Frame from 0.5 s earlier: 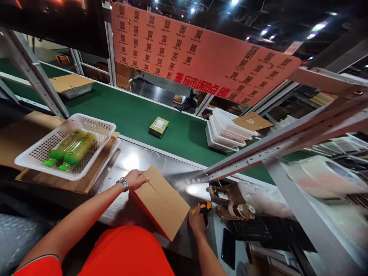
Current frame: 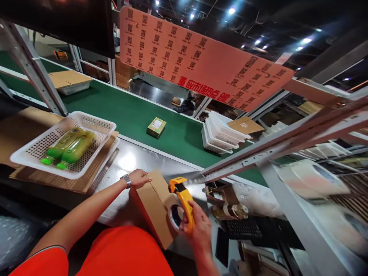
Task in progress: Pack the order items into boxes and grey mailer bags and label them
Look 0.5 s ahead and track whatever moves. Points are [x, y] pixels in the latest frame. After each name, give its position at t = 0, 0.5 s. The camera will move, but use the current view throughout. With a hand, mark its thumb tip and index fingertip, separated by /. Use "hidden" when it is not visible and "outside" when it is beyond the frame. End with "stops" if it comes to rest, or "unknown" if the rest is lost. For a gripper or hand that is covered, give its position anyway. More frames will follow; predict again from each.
left hand: [152, 179]/[148, 183] [152, 171]/[151, 175]

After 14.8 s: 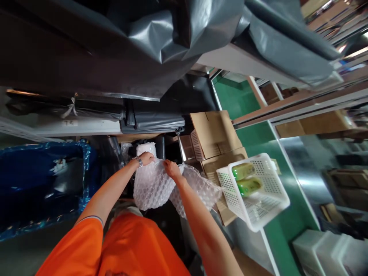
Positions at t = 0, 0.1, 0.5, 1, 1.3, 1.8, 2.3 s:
bubble wrap sheet: [175, 188] [175, 188] [175, 186] [180, 196] [181, 198] [219, 222] outside
bubble wrap roll: [146, 150] [146, 150] [146, 150] [144, 156] [145, 158] [141, 161] [153, 174]
left hand: [154, 159]/[153, 163] [154, 159]/[153, 163] [152, 158]/[152, 163] [143, 156]/[144, 159] [150, 167]/[153, 154] [135, 171]/[135, 172] [191, 229]/[200, 214]
right hand: [164, 162]/[163, 165] [164, 162]/[163, 165] [162, 159]/[162, 163] [179, 165]/[176, 170] [179, 162]/[178, 172] [246, 215]/[254, 231] unknown

